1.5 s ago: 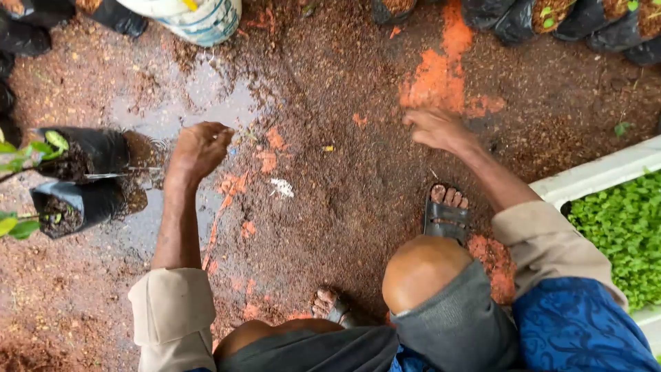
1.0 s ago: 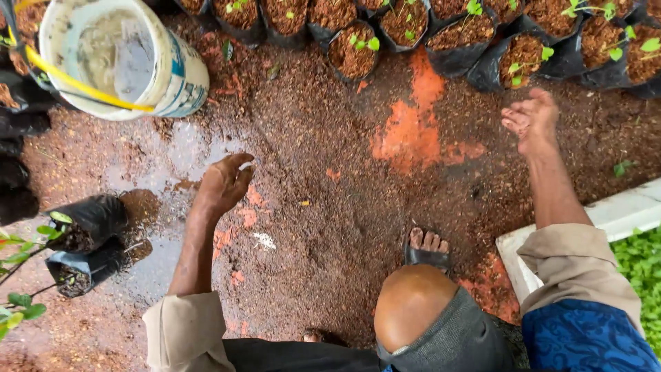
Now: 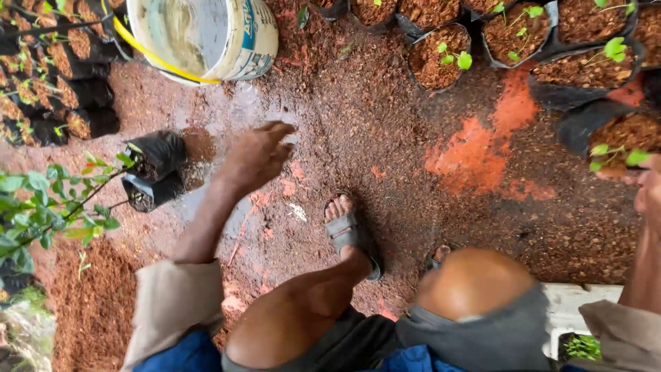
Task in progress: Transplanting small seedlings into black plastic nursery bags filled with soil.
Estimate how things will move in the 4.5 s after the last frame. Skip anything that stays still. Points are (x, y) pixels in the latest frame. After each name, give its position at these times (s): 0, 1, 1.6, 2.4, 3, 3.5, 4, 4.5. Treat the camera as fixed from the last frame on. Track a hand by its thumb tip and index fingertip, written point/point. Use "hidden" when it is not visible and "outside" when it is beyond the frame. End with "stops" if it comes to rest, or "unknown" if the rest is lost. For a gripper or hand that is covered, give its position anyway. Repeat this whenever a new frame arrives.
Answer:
black nursery bag with seedling: (618, 141) (411, 135) (417, 137) (414, 149) (403, 156) stops
left hand: (290, 150)/(298, 134) (395, 142)/(403, 113) (415, 133)/(421, 108) (411, 137)/(420, 111) (396, 162)/(399, 143) (397, 150)/(403, 129) (396, 170)/(386, 133) (381, 154)/(404, 124)
right hand: (581, 145)/(577, 130) (451, 155)/(464, 153) (449, 137)/(446, 111) (437, 147)/(435, 123) (458, 151)/(450, 120) (444, 166)/(436, 147) (428, 165)/(442, 129) (431, 171)/(427, 144)

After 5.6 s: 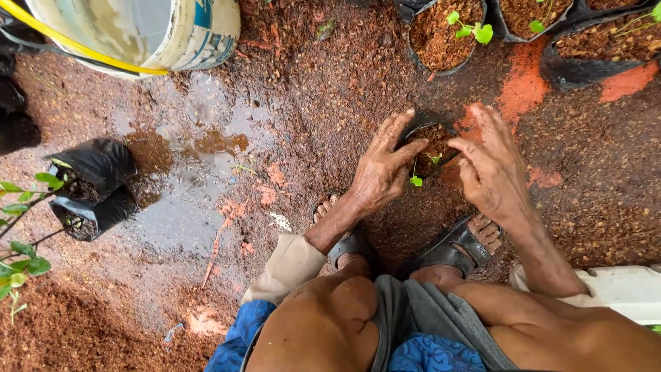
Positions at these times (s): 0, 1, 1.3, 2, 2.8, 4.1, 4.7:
black nursery bag with seedling: (429, 148) (335, 83) outside outside stops
black nursery bag with seedling: (604, 46) (604, 46) (604, 46) (599, 45) (445, 133) (435, 129) (276, 65)
left hand: (398, 159)/(429, 139) (315, 118)/(321, 87) (257, 52)/(238, 22) (368, 121)/(382, 106) (417, 142)/(415, 103) (412, 131)/(410, 102) (274, 104)/(256, 78)
right hand: (469, 167)/(453, 145) (484, 163)/(471, 142) (493, 164)/(482, 143) (653, 51)/(622, 62) (475, 151)/(486, 100) (483, 149)/(482, 122) (489, 150)/(479, 135)

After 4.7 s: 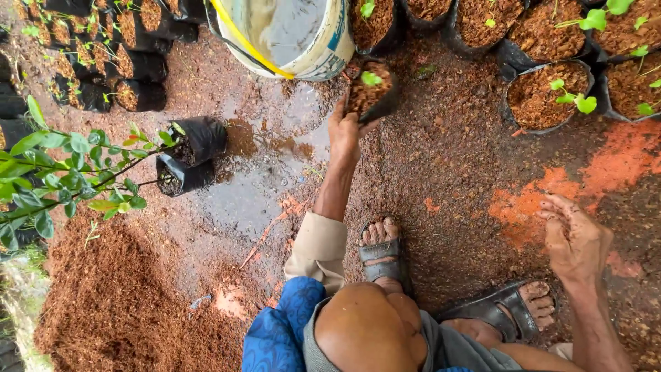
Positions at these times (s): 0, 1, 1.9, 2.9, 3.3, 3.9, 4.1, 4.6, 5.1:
white bucket with yellow handle: (284, 33) (284, 33) (287, 19) (253, 51) (248, 46) (258, 24) stops
black nursery bag with seedling: (372, 90) (353, 69) stops
left hand: (359, 122)/(350, 97) (301, 113)/(292, 101) (230, 35)/(239, 42) (225, 117)/(227, 106) (244, 97)/(254, 90) (282, 56)/(281, 62) (282, 44)/(287, 43) (271, 63)/(274, 62) (315, 113)/(312, 103)
right hand: (560, 214)/(551, 198) (562, 177)/(571, 150) (534, 191)/(536, 171) (537, 196)/(541, 171) (550, 200)/(546, 178) (550, 197)/(544, 178) (547, 205)/(542, 181) (549, 204)/(551, 180) (554, 205)/(556, 181)

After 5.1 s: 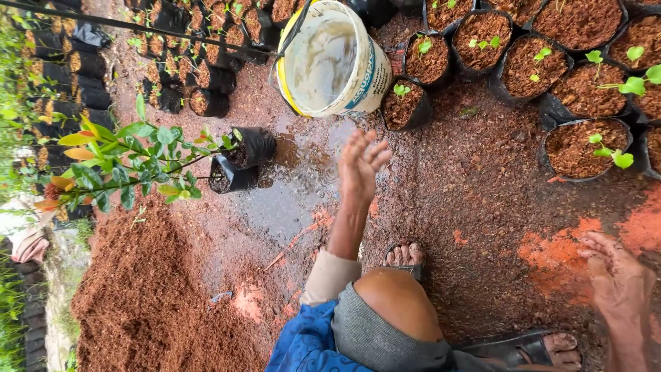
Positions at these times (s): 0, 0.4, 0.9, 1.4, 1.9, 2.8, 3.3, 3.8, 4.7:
black nursery bag with seedling: (427, 60) (427, 60) (427, 60) (427, 60) (427, 60) (427, 60) (416, 61) (393, 37) (397, 15)
left hand: (366, 138)/(363, 129) (463, 215)/(478, 204) (501, 233)/(508, 222) (483, 192)/(499, 180) (488, 156)/(487, 131) (370, 23)/(378, 32) (373, 43)/(378, 45) (364, 17)/(360, 22) (374, 35)/(374, 43)
right hand: (588, 258)/(592, 235) (608, 250)/(608, 230) (639, 258)/(634, 229) (634, 251)/(629, 217) (597, 228)/(594, 201) (552, 247)/(554, 223) (557, 245)/(553, 233) (560, 250)/(559, 227) (564, 250)/(558, 228)

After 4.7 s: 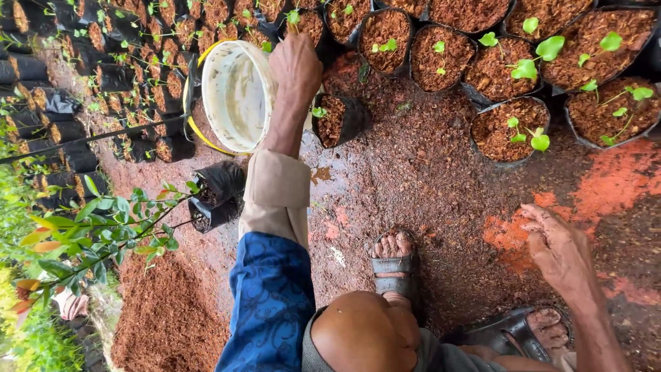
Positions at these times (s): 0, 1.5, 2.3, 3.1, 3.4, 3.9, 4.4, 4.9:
black nursery bag with seedling: (307, 31) (284, 59) stops
black nursery bag with seedling: (337, 120) (338, 61) hidden hidden hidden (315, 90) stops
black nursery bag with seedling: (509, 130) (509, 130) hidden hidden (510, 178) (493, 221) (479, 222) (475, 224)
left hand: (299, 50)/(303, 57) (353, 82)/(357, 80) (414, 168)/(416, 147) (391, 167)/(366, 153) (437, 193)/(406, 162) (488, 238)/(468, 183) (446, 211)/(471, 176) (459, 205)/(470, 174)
right hand: (537, 230)/(530, 205) (536, 237)/(535, 211) (428, 123)/(436, 106) (379, 183)/(402, 177) (529, 177)/(555, 193) (513, 214)/(541, 188) (544, 237)/(524, 203) (525, 241)/(511, 214)

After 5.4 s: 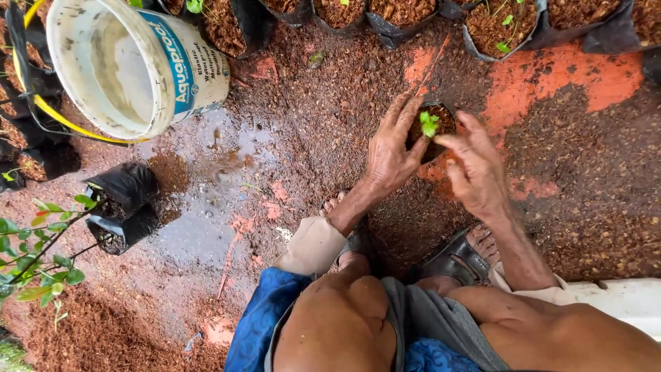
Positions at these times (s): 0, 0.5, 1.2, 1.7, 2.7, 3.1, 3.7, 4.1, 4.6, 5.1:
black nursery bag with seedling: (432, 130) (425, 134) (255, 67) stops
black nursery bag with seedling: (501, 25) (501, 25) (501, 25) (505, 18) (433, 122) (429, 121) (430, 120) (430, 120) (363, 95) (304, 45)
left hand: (428, 130)/(417, 94) (402, 140)/(399, 107) (254, 100)/(238, 77) (315, 132)/(311, 107) (408, 138)/(406, 93) (403, 125)/(421, 107) (400, 129)/(412, 108) (396, 127)/(398, 96) (340, 107)/(350, 90) (313, 75)/(288, 79)
right hand: (455, 165)/(439, 138) (482, 140)/(474, 113) (500, 143)/(502, 112) (503, 54)/(514, 45) (470, 130)/(465, 85) (455, 140)/(434, 118) (455, 160)/(440, 136) (483, 128)/(472, 105) (486, 138)/(475, 120) (588, 47)/(573, 44)

